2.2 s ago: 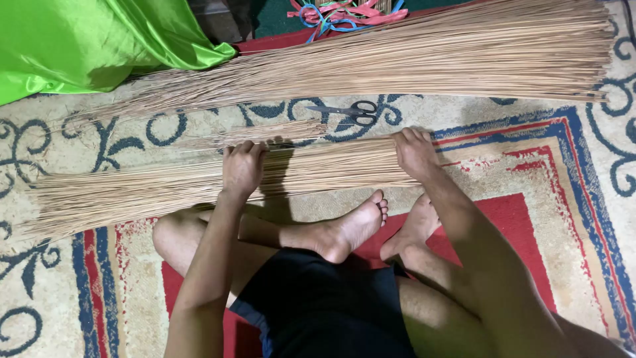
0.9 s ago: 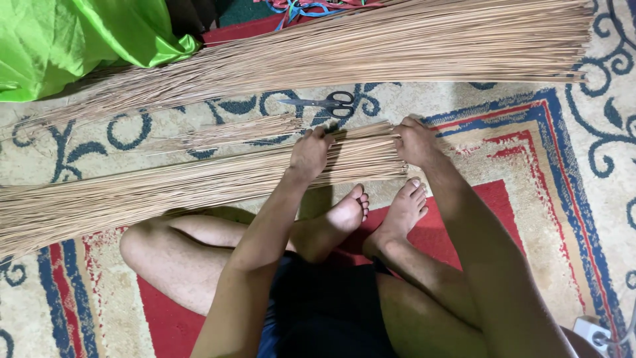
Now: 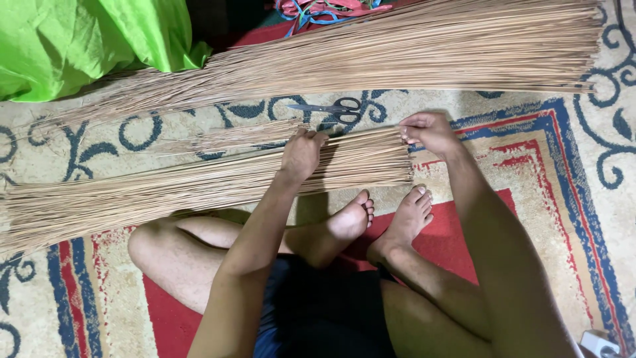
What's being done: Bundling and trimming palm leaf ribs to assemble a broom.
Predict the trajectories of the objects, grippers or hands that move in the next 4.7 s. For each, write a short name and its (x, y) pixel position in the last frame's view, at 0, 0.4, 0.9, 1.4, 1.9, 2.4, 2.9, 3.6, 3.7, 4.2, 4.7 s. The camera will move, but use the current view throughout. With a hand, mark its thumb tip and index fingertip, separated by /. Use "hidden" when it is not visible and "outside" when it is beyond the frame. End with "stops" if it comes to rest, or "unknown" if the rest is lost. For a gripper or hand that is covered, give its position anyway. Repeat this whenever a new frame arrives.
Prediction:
few thin palm ribs: (343, 136) (328, 134) (330, 133) (329, 132) (314, 133) (256, 149) (295, 150) (312, 152) (314, 153) (315, 150) (319, 151)
left hand: (321, 147)/(324, 144) (318, 140)/(322, 139) (324, 138)/(325, 143) (321, 137)/(323, 139) (305, 139)/(306, 140) (317, 157)/(320, 157) (278, 166)/(285, 161) (293, 160)/(298, 160) (298, 162)/(305, 161) (273, 166)/(279, 162) (284, 165)/(290, 160)
right hand: (405, 130)/(404, 121) (397, 117)/(401, 111) (397, 115)/(407, 105) (400, 113)/(407, 106) (406, 117)/(417, 107) (337, 158)/(329, 155) (355, 154)/(347, 154) (336, 157)/(330, 154) (329, 157)/(325, 156) (353, 156)/(349, 154) (341, 157)/(336, 155)

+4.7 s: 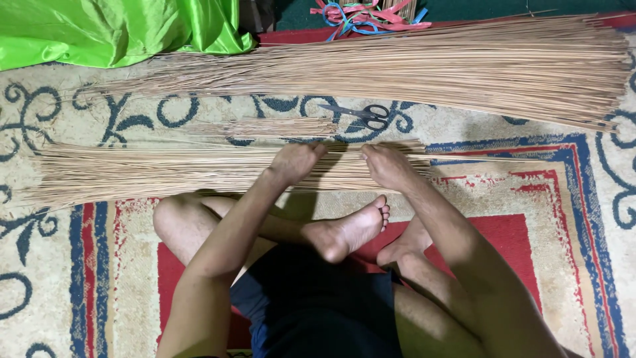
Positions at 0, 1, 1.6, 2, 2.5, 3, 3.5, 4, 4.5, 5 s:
black-handled scissors: (360, 114) (360, 114) (360, 114) (360, 114) (360, 114) (360, 114) (360, 114) (351, 109) (336, 123) (326, 123)
few thin palm ribs: (348, 152) (384, 149) (420, 164) (434, 177) (436, 174) (433, 170) (427, 170) (387, 190) (390, 208) (387, 207)
left hand: (313, 160)/(319, 157) (290, 159)/(294, 158) (312, 167)/(315, 167) (300, 165)/(302, 168) (304, 160)/(300, 155) (301, 140)/(300, 132) (302, 144)/(301, 136) (311, 146)/(305, 133) (313, 147)/(306, 138) (314, 146)/(309, 136)
right hand: (367, 160)/(363, 159) (393, 158)/(391, 158) (365, 163)/(359, 163) (347, 174)/(344, 174) (325, 153)/(323, 155) (327, 151)/(326, 149) (373, 128)/(376, 116) (359, 131)/(370, 115) (343, 136)/(366, 125) (339, 134)/(358, 126)

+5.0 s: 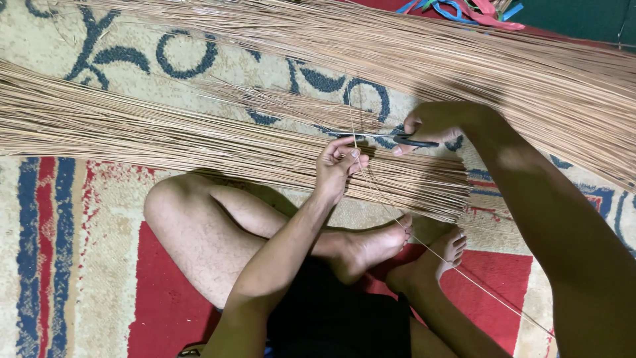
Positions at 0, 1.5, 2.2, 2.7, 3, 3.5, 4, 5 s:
black-handled scissors: (388, 136) (382, 134) (407, 109) (395, 107) stops
few thin palm ribs: (427, 247) (423, 243) (429, 235) (470, 197) (463, 208) (460, 205) (383, 171) (339, 158)
left hand: (356, 151)/(353, 138) (354, 153)/(351, 140) (343, 149)/(342, 138) (328, 127)/(326, 118) (277, 106)/(275, 99) (298, 126)/(261, 120) (338, 168)/(345, 159) (296, 158)/(294, 152)
right hand: (400, 155)/(419, 147) (390, 154)/(414, 142) (420, 131)/(424, 120) (390, 157)/(386, 168) (406, 184)/(396, 181) (396, 181)/(392, 178) (406, 194)/(400, 187) (414, 180)/(414, 176)

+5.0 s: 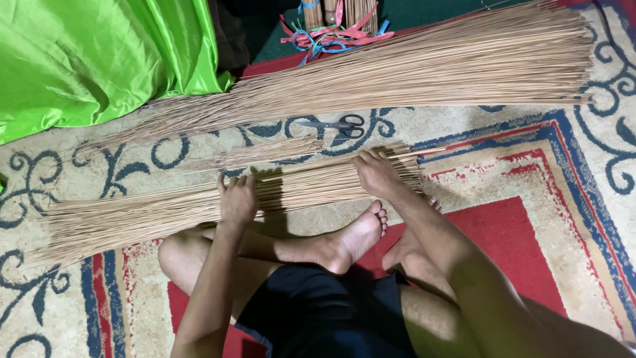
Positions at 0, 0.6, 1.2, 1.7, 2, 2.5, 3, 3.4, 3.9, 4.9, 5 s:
few thin palm ribs: hidden hidden hidden hidden hidden hidden hidden hidden (298, 137) (307, 153) (308, 154)
left hand: (255, 186)/(254, 183) (280, 194)/(285, 189) (262, 175)/(265, 164) (264, 154)/(262, 147) (270, 135)/(268, 132) (274, 107)/(273, 105) (273, 105)/(273, 103) (269, 107)/(271, 100) (279, 153)/(280, 151) (268, 164)/(266, 162) (266, 164)/(263, 162)
right hand: (356, 168)/(356, 165) (339, 179)/(338, 177) (332, 175)/(330, 167) (325, 135)/(324, 127) (322, 131)/(325, 123) (318, 125)/(319, 114) (322, 129)/(323, 117) (322, 128)/(322, 116) (315, 140)/(317, 135) (352, 149)/(352, 146) (352, 151)/(352, 148)

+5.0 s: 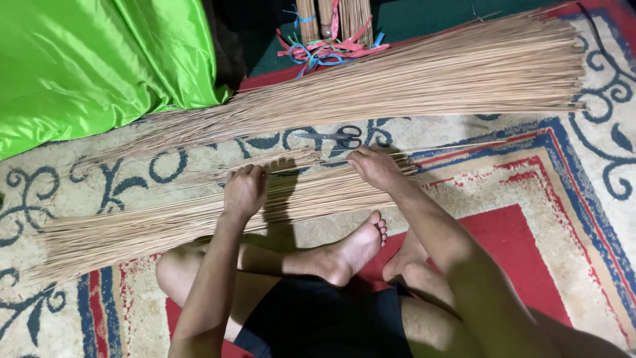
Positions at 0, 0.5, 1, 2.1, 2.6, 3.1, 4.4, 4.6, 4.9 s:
few thin palm ribs: (308, 167) (295, 172) (306, 181) (342, 173) (343, 171) (330, 156) (318, 174) stops
left hand: (266, 178)/(263, 176) (278, 178)/(276, 175) (297, 185)/(296, 185) (335, 181)/(339, 178) (332, 181)/(336, 177) (321, 162)/(326, 157) (308, 176)/(310, 184) (308, 182)/(311, 187) (312, 181)/(315, 184)
right hand: (351, 163)/(351, 160) (356, 165)/(353, 162) (354, 178)/(352, 171) (411, 168)/(407, 163) (415, 167)/(410, 161) (412, 126)/(414, 123) (395, 155)/(407, 147) (397, 154)/(409, 146) (392, 149)/(400, 134)

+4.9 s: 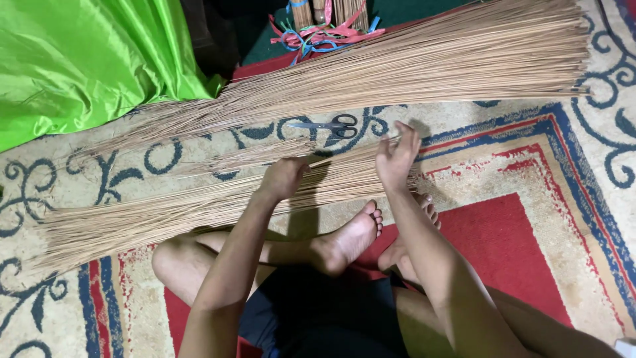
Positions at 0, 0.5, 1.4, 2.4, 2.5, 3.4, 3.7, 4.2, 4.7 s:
few thin palm ribs: (310, 164) (311, 168) (318, 163) (373, 169) (377, 168) (399, 167) (419, 170) (422, 179) (423, 180)
left hand: (305, 170)/(309, 172) (296, 182)/(302, 177) (279, 181)/(283, 178) (308, 184)/(311, 181) (311, 182)/(313, 180) (302, 181)/(304, 180) (294, 182)/(294, 183) (281, 179)/(286, 178) (295, 179)/(286, 175)
right hand: (386, 135)/(394, 120) (349, 167)/(346, 166) (354, 167)/(351, 163) (327, 180)/(324, 177) (331, 178)/(328, 178) (340, 176)/(335, 175) (348, 177)/(345, 178) (315, 178)/(313, 180) (326, 169)/(323, 176)

